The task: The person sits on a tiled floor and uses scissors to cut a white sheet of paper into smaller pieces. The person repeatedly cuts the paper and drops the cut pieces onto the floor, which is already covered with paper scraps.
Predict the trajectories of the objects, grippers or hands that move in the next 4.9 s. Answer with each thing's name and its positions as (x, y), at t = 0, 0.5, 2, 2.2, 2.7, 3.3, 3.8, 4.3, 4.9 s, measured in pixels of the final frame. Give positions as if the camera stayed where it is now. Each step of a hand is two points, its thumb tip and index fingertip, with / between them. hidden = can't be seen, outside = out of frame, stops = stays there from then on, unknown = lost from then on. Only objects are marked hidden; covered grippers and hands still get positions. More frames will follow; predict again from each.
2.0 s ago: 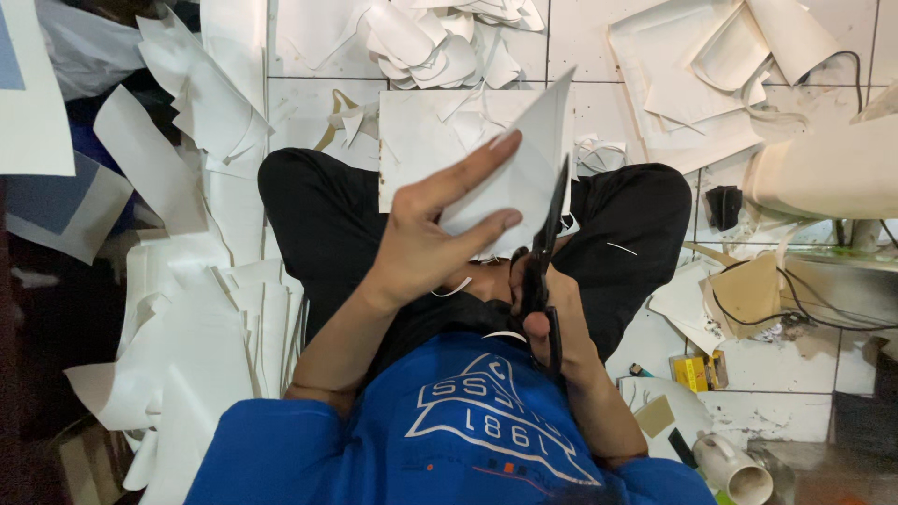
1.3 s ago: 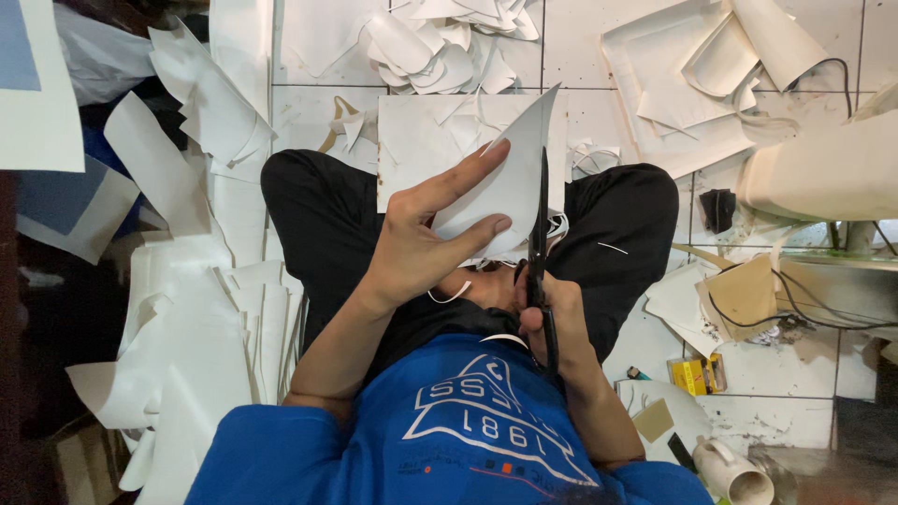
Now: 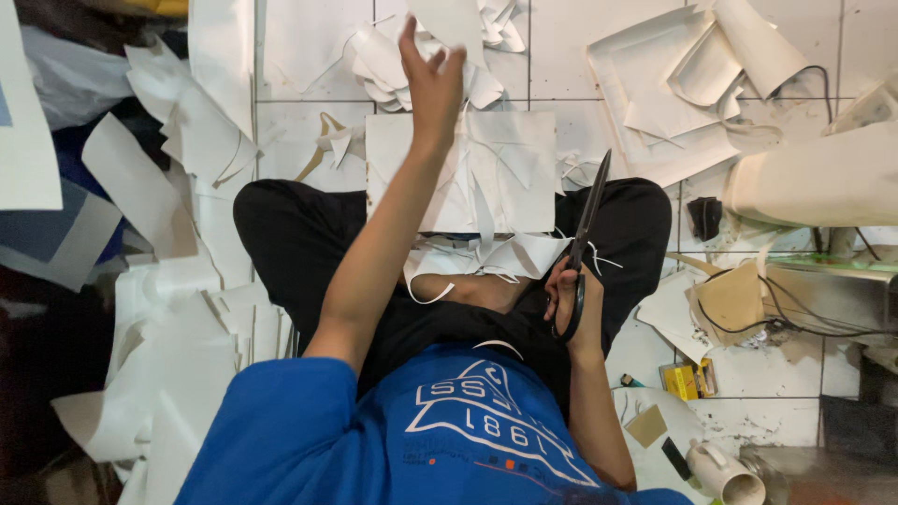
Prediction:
large black scissors: (579, 245) (603, 255) (581, 197) (562, 209) (628, 212) (582, 207) (565, 206) (502, 297) (509, 285)
pointed white paper piece: (449, 25) (430, 30) (430, 30) (430, 30) (430, 30) (430, 30) (430, 30) hidden hidden
oblong white paper sheet: (512, 255) (530, 258) (382, 165) (378, 172) (430, 205) (428, 194) (449, 189) (406, 150) (433, 176)
left hand: (457, 50)/(413, 19) (537, 251)/(553, 225) (387, 164)/(421, 155) (422, 189)/(423, 174) (432, 203)/(438, 176) (449, 222)/(430, 192) (469, 219)/(391, 150) (473, 212)/(453, 154) (487, 233)/(480, 175)
right hand: (568, 274)/(552, 286) (581, 270)/(571, 278) (539, 234)/(552, 218) (528, 265)/(535, 234) (537, 227)/(575, 219) (537, 243)/(538, 220) (512, 242)/(528, 223) (497, 343)/(472, 293) (505, 339)/(497, 320)

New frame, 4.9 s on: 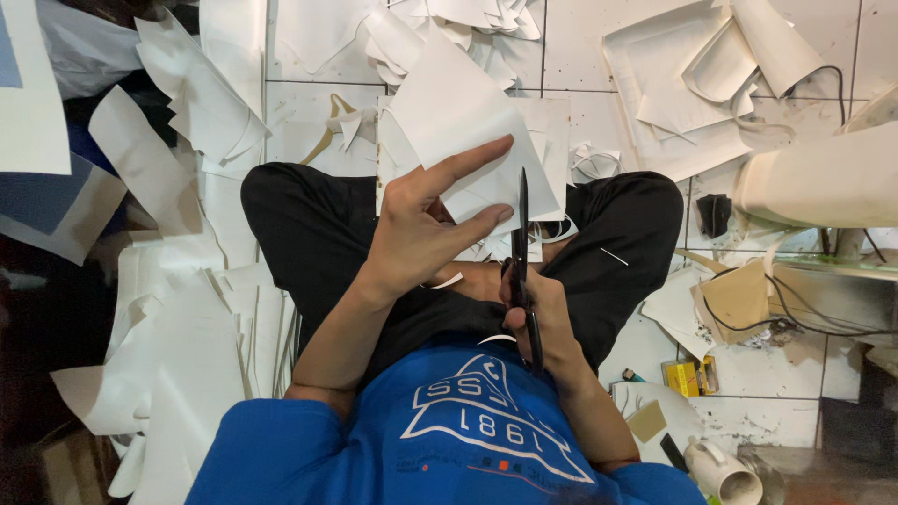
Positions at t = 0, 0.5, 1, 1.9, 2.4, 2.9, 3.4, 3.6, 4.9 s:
large black scissors: (522, 267) (521, 268) (526, 262) (530, 262) (538, 262) (540, 254) (552, 238) (550, 239) (592, 200)
oblong white paper sheet: (463, 137) (454, 145) (459, 150) (495, 190) (509, 195) (506, 201) (517, 223) (510, 223) (464, 126)
left hand: (506, 208)/(503, 148) (504, 202)/(484, 126) (507, 211)/(490, 136) (493, 227)/(502, 174) (510, 237)/(520, 186) (508, 232)/(517, 184) (515, 253)/(530, 204) (513, 253)/(528, 204) (483, 170)/(464, 135)
right hand: (518, 318)/(507, 303) (518, 322)/(504, 302) (515, 320)/(511, 309) (526, 323)/(510, 281) (531, 326)/(515, 285) (522, 315)/(520, 298) (535, 304)/(510, 256) (528, 302)/(522, 292) (556, 235)/(551, 194)

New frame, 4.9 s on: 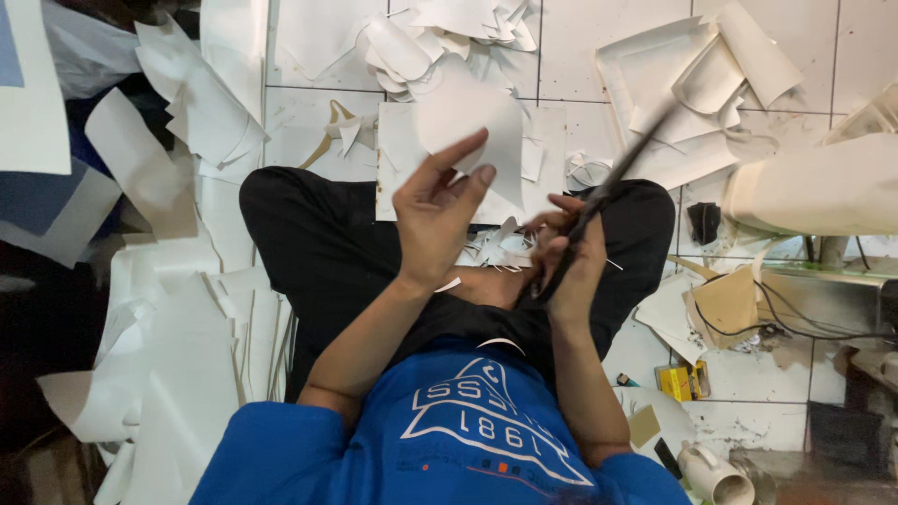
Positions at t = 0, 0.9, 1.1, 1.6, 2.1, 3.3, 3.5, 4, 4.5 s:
large black scissors: (595, 203) (523, 258) (522, 257) (529, 260) (533, 259) stops
oblong white paper sheet: (470, 129) (455, 107) (458, 110) (473, 114) (473, 109) (467, 130) (468, 126) (471, 145) (474, 135)
left hand: (488, 173)/(470, 138) (507, 194)/(483, 136) (507, 192)/(486, 134) (517, 198)/(499, 139) (518, 199)/(502, 141) (527, 204)/(508, 154) (526, 201)/(509, 152) (525, 203)/(510, 151) (518, 197)/(502, 136)
right hand: (560, 236)/(553, 198) (519, 307)/(491, 260) (516, 307)/(489, 260) (527, 319)/(502, 273) (525, 317)/(512, 296) (525, 320)/(513, 296) (527, 319)/(517, 302) (535, 323)/(509, 288) (531, 324)/(522, 308)

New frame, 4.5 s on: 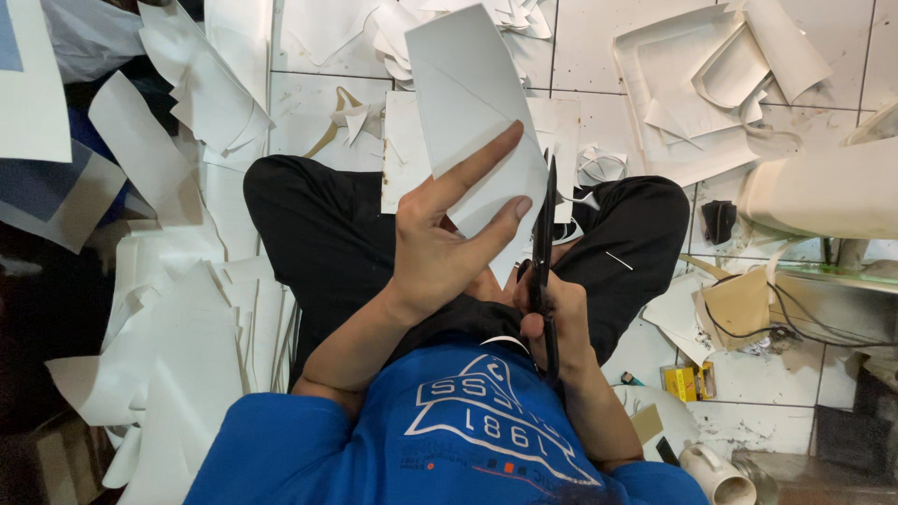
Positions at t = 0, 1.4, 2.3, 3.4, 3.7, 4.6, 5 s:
large black scissors: (543, 260) (541, 257) (546, 257) (548, 255) (554, 250) (565, 230) (567, 229)
oblong white paper sheet: (480, 133) (511, 164) (514, 163) (521, 183) (523, 214) (461, 78) hidden
white paper trimmings: hidden (467, 117) (467, 117) (467, 117) (467, 117) (467, 117) (515, 147)
left hand: (524, 199)/(509, 136) (529, 207)/(525, 146) (534, 219)/(527, 135) (524, 237)/(531, 142) (534, 255)/(543, 156) (475, 120)/(469, 74) (520, 107)/(505, 66)
right hand: (535, 329)/(525, 309) (537, 329)/(504, 274) (539, 327)/(525, 300) (535, 317)/(529, 302) (543, 315)/(527, 290) (548, 248)/(544, 260) (553, 247)/(547, 257)

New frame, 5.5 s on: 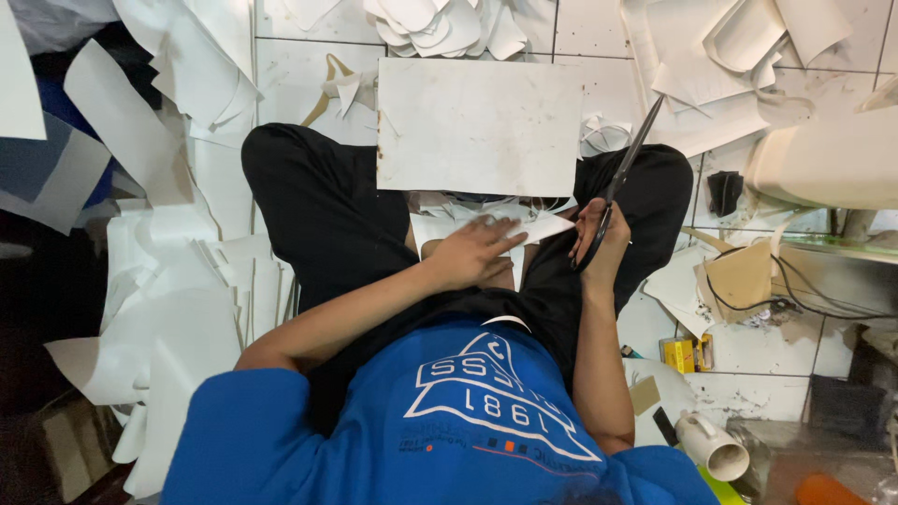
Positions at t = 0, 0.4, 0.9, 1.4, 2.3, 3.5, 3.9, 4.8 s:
large black scissors: (615, 189) (590, 189) (572, 178) (575, 177) (578, 172) (586, 179) (584, 184) (583, 173)
stack of white paper sheets: (194, 63) (194, 63) (194, 63) (194, 63) (193, 48) (241, 84) (238, 99) (246, 65)
white paper trimmings: (505, 224) (507, 224) (467, 220) stops
left hand: (509, 263)/(527, 234) (489, 236)/(495, 223) (219, 144)/(165, 145) (261, 106)/(198, 74) (253, 66)/(203, 54) (209, 93)/(193, 95) (143, 111)/(138, 117) (248, 81)/(182, 75)
right hand: (595, 194)/(581, 215) (573, 204)/(570, 214) (556, 190)/(553, 211) (559, 190)/(560, 214) (556, 192)/(562, 211) stops

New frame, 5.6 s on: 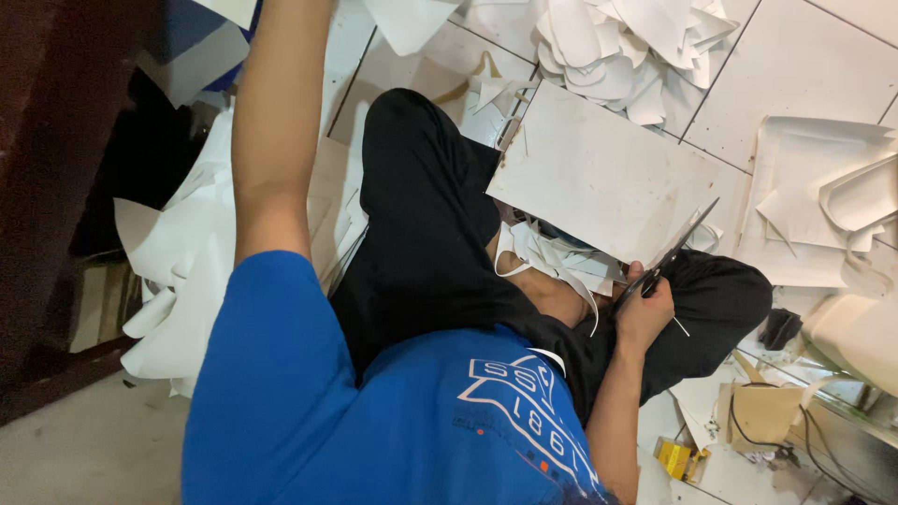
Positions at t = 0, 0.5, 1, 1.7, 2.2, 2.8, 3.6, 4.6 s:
large black scissors: (665, 258) (675, 294) (702, 301) (695, 250) (714, 274) (668, 258) (688, 306) (757, 281)
stack of white paper sheets: (496, 78) (655, 162) (742, 188) (668, 214) (687, 227) (685, 205) stops
squarish white paper sheet: hidden hidden hidden hidden hidden (589, 198) (616, 195) (621, 211)
right hand: (635, 260)/(639, 280) (659, 285)/(653, 299) (702, 303)/(668, 296) (670, 225)/(664, 207) (664, 231)/(688, 224) (604, 251)/(642, 265) (652, 311)/(659, 296) (645, 269)/(682, 267)

